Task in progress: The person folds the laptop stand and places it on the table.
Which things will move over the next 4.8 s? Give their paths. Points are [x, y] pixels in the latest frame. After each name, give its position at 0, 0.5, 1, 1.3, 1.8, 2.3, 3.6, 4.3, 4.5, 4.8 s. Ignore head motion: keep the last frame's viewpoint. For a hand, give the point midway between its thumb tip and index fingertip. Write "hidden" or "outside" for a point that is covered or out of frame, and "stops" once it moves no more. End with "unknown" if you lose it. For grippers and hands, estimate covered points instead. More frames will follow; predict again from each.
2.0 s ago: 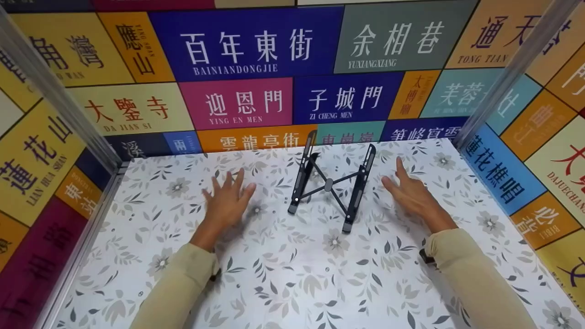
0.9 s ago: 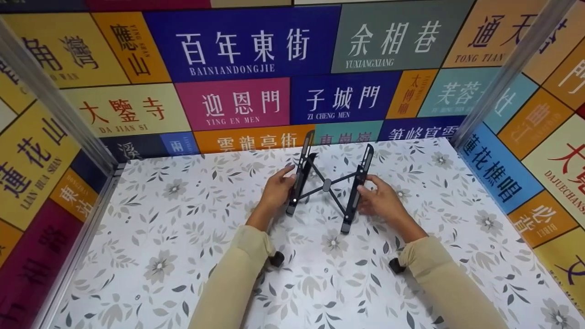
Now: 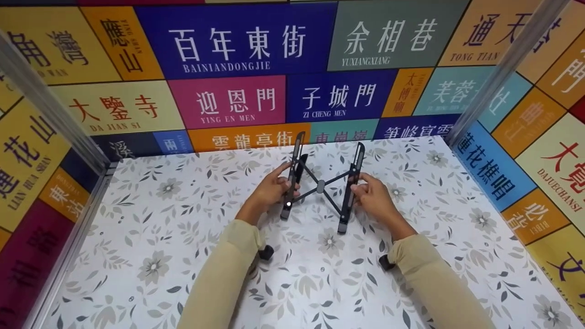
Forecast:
black folding laptop stand: [321, 186] [312, 199] [309, 204] [309, 203] [309, 202] [310, 202] [309, 195] stops
left hand: [297, 169] [288, 186] [284, 196] [285, 193] [284, 192] [283, 191] [296, 192] [304, 193] stops
right hand: [355, 179] [345, 185] [341, 185] [342, 183] [342, 188] [344, 189] [331, 189] [320, 190] stops

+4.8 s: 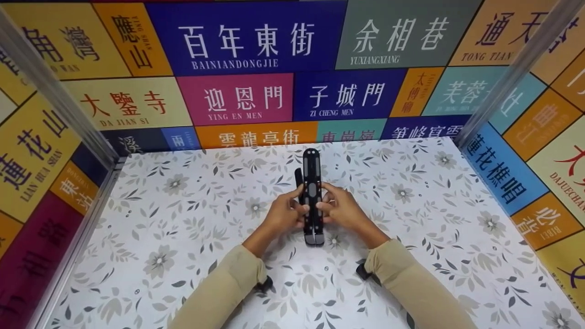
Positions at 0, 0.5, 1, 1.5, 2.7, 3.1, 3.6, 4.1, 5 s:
black folding laptop stand: [313, 195] [313, 195] [311, 195] [310, 195] [310, 194] [310, 195] [309, 198] [308, 202] [304, 202]
left hand: [311, 191] [312, 191] [312, 203] [320, 211] [321, 208] [321, 209] [316, 215] [309, 219] [301, 215]
right hand: [322, 189] [321, 189] [322, 182] [315, 149] [306, 147] [308, 148] [312, 151] [319, 153] [322, 155]

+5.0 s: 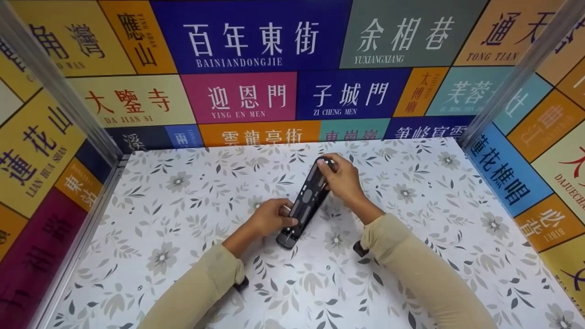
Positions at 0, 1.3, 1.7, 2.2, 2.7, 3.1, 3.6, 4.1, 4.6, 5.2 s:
left hand: [303, 214] [292, 235] [291, 233] [286, 228] [279, 213] [277, 205] [277, 195] [277, 194] [281, 194] [305, 190]
right hand: [325, 154] [325, 190] [326, 190] [331, 191] [334, 195] [339, 203] [338, 205] [338, 205] [344, 191] [341, 199]

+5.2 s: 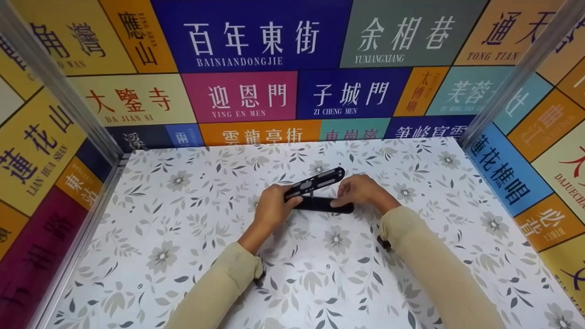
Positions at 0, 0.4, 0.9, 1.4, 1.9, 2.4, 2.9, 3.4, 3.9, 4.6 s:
black folding laptop stand: [308, 191] [308, 191] [309, 192] [310, 192] [311, 196] [313, 201] [313, 204] stops
right hand: [341, 198] [343, 201] [343, 203] [345, 207] [342, 216] [335, 224] [326, 227] [323, 229] [319, 229] [324, 231]

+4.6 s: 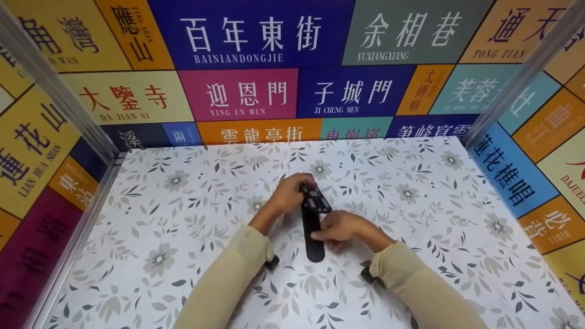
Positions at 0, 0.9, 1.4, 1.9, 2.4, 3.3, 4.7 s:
left hand: [313, 184] [294, 190] [301, 190] [306, 181] [315, 200] [315, 224] [318, 219]
right hand: [325, 233] [339, 183] [336, 184] [327, 181] [322, 196] [319, 221] [322, 220]

